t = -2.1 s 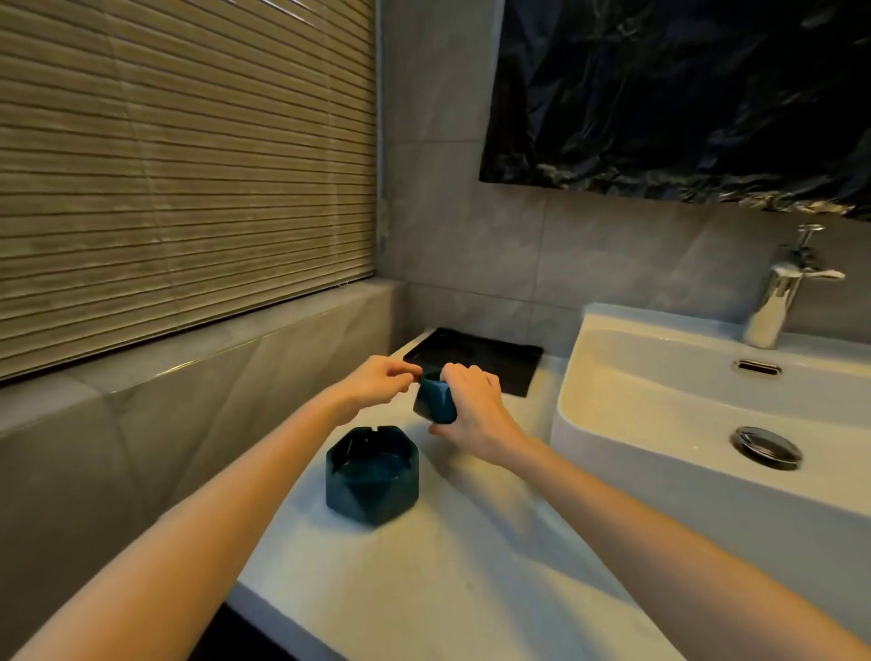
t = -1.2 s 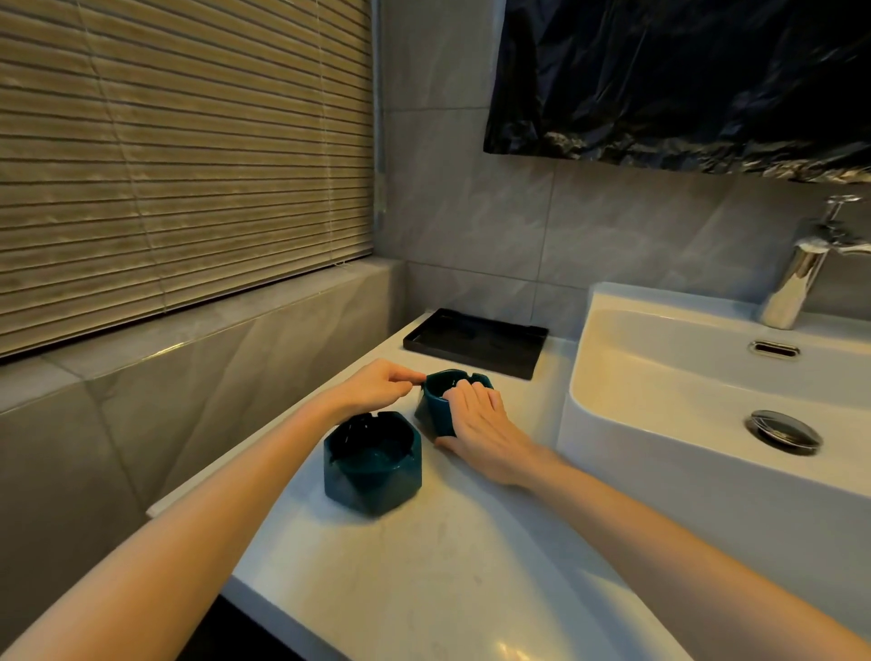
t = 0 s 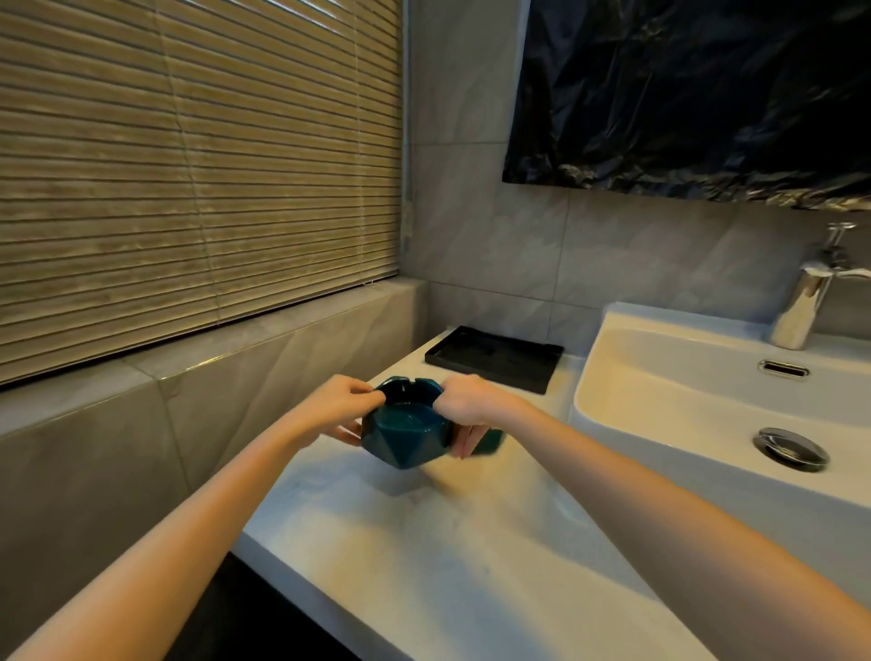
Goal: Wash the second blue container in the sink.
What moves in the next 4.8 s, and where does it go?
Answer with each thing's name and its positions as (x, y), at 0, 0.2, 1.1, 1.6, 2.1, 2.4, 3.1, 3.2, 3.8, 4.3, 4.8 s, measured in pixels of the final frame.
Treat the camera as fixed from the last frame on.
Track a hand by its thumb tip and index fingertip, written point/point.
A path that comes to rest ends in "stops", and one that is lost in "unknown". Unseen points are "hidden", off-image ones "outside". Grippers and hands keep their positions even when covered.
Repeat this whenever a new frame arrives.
teal faceted ashtray-like container: (407, 423) (454, 362) (809, 380) (847, 368) (816, 366) (819, 338) (828, 333) (832, 333) (812, 345) (810, 353) (813, 356)
chrome faucet handle: (840, 230) (840, 230) (840, 230) (840, 230) (840, 230) (840, 230) (844, 213) stops
left hand: (383, 395)/(389, 406) (437, 333)/(433, 350) (794, 385)/(788, 343) (828, 397)/(840, 341) (808, 358)/(786, 365) (814, 327)/(786, 342) (811, 315)/(790, 331) (813, 315)/(793, 331) (802, 313)/(787, 337) (800, 324)/(797, 344) (804, 332)/(800, 350)
right hand: (444, 402)/(447, 417) (496, 340)/(493, 356) (852, 398)/(838, 363) (868, 389)/outside outside outside (860, 237)/(848, 220) (863, 234)/(849, 215) outside/(857, 323) (786, 380)/(796, 369) (777, 379)/(776, 365)

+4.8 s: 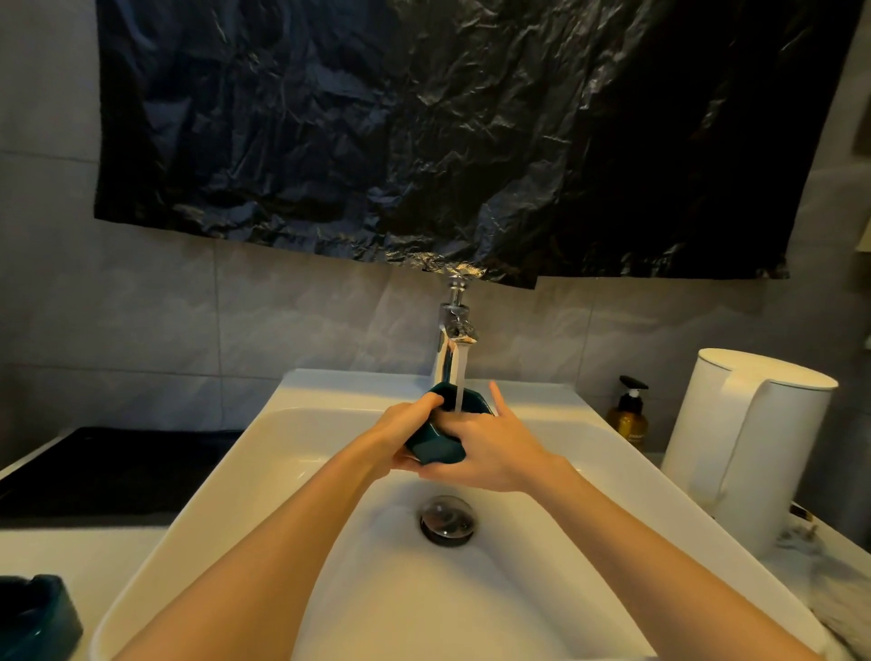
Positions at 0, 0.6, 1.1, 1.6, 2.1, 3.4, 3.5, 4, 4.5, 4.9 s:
teal faceted ashtray-like container: (446, 423) (443, 428) (442, 423) (439, 439) (437, 427) (432, 447) (433, 447) (432, 447) (454, 435) (443, 446)
left hand: (440, 396)/(443, 412) (440, 402)/(431, 408) (435, 396)/(431, 412) (443, 393)/(433, 418) (440, 389)/(422, 397) (444, 399)/(427, 414) (440, 396)/(426, 414) (444, 395)/(431, 408) (461, 459)/(437, 424) (443, 417)/(422, 432)
right hand: (417, 458)/(422, 435) (434, 460)/(444, 455) (425, 461)/(415, 439) (430, 474)/(423, 457) (440, 475)/(426, 456) (451, 454)/(444, 437) (447, 461)/(440, 433) (446, 464)/(439, 442) (476, 438)/(469, 433) (459, 448)/(453, 436)

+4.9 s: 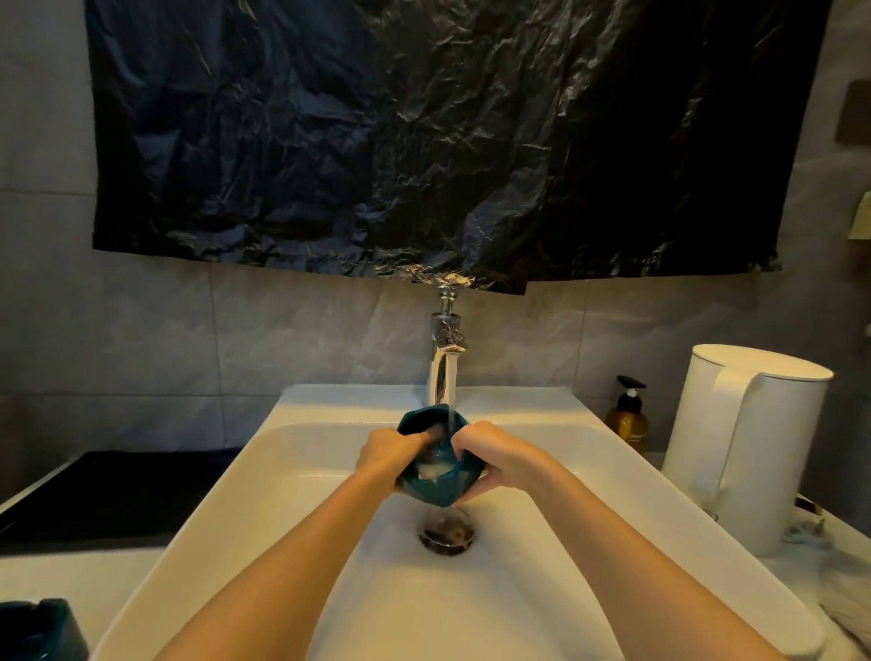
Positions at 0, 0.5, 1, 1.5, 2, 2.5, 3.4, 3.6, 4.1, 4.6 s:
teal faceted ashtray-like container: (440, 455) (444, 456) (439, 456) (437, 461) (429, 472) (438, 448) (430, 465) (434, 470) (437, 461) (432, 467)
left hand: (438, 426)/(419, 442) (425, 435)/(421, 437) (418, 424)/(420, 421) (420, 421)/(421, 423) (421, 432)/(424, 443) (417, 427)/(423, 402) (417, 425)/(431, 415) (422, 434)/(440, 425) (422, 442)/(436, 426) (421, 433)/(430, 429)
right hand: (454, 456)/(449, 445) (460, 457)/(457, 439) (455, 466)/(450, 448) (460, 437)/(452, 442) (446, 437)/(454, 458) (436, 468)/(430, 447) (444, 490)/(424, 452) (440, 457)/(443, 460) (432, 458)/(443, 451) (459, 465)/(436, 435)

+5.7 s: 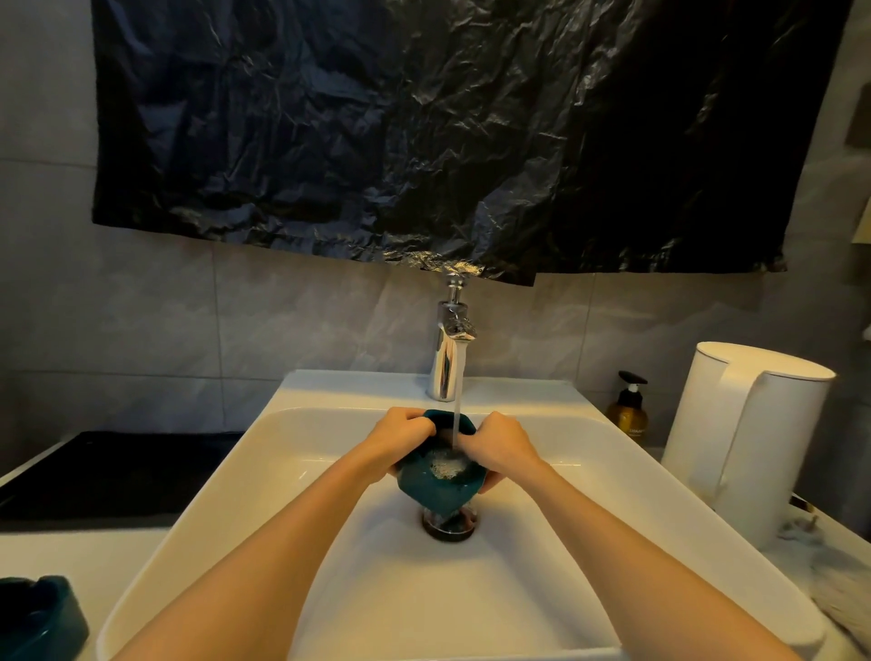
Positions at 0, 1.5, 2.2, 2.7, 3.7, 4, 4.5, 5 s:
teal faceted ashtray-like container: (441, 463) (473, 429) (463, 446) (467, 443) (475, 425) (472, 432) (476, 429) (466, 426)
left hand: (431, 423)/(442, 421) (436, 406)/(424, 408) (457, 387)/(465, 408) (452, 384)/(461, 402) (472, 375)/(483, 390) (461, 376)/(465, 399) (461, 377)/(466, 395) (464, 368)/(476, 391)
right hand: (448, 433)/(465, 451) (466, 389)/(462, 430) (452, 397)/(434, 434) (448, 404)/(438, 423) (469, 376)/(442, 411) (463, 382)/(442, 416) (487, 379)/(457, 398) (462, 371)/(431, 414)

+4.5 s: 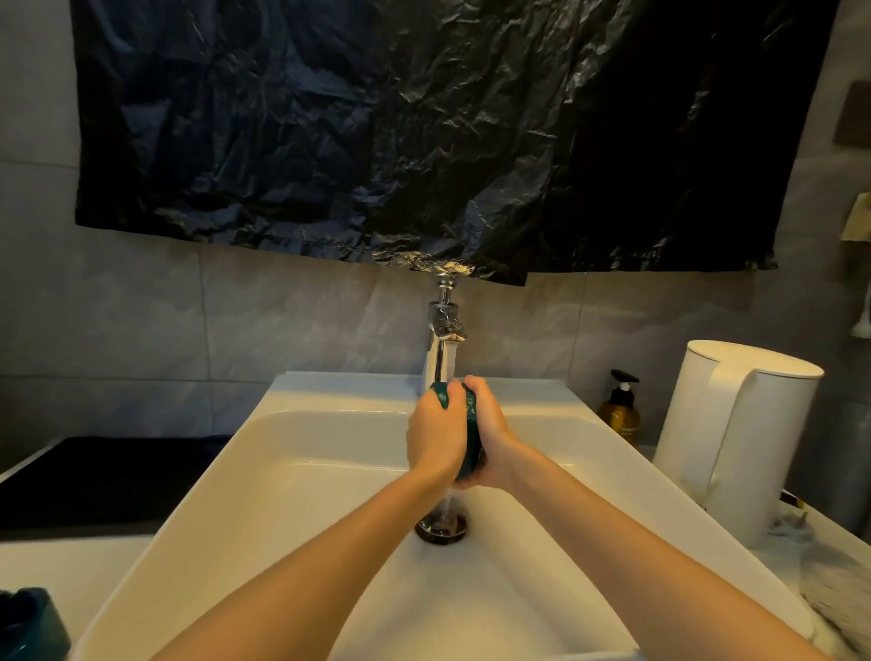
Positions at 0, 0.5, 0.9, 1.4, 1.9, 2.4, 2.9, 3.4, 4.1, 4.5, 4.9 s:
teal faceted ashtray-like container: (467, 431) (456, 428) (452, 437) (464, 426) (453, 414) (454, 431) (436, 431) (449, 432) (458, 424) (446, 425) (432, 421)
left hand: (451, 379)/(457, 396) (454, 370)/(467, 392) (443, 375)/(457, 395) (453, 373)/(466, 395) (449, 361)/(462, 379) (444, 376)/(459, 395) (433, 380)/(446, 395) (434, 374)/(445, 393) (450, 369)/(462, 386) (433, 369)/(448, 388) (415, 372)/(427, 392)
right hand: (477, 380)/(447, 400) (452, 372)/(422, 416) (438, 383)/(424, 405) (448, 375)/(421, 409) (452, 365)/(429, 384) (444, 384)/(422, 414) (423, 391)/(423, 370) (437, 382)/(417, 416) (445, 367)/(420, 397) (449, 375)/(441, 369) (431, 377)/(431, 373)

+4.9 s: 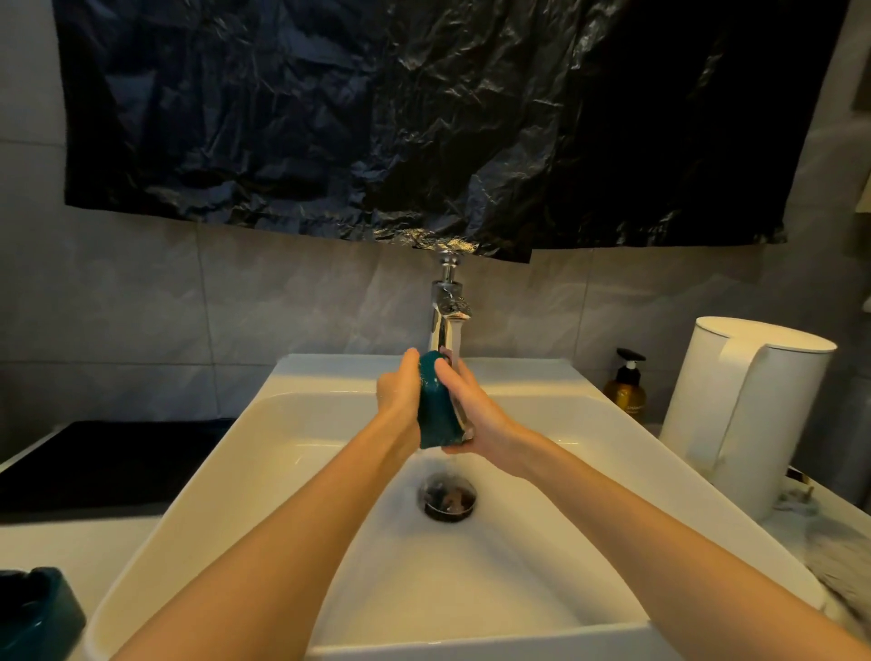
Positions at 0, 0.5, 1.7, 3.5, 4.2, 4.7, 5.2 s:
teal faceted ashtray-like container: (437, 401) (436, 406) (442, 414) (425, 401) (445, 414) (445, 416) (437, 412)
left hand: (420, 352)/(432, 372) (430, 364)/(440, 376) (434, 367)/(446, 383) (407, 391)/(414, 390) (436, 361)/(442, 392) stops
right hand: (436, 356)/(436, 353) (422, 376)/(429, 357) (457, 365)/(445, 389) (432, 383)/(426, 388) (442, 396)/(434, 405) (434, 382)/(443, 376) (451, 398)/(436, 380)

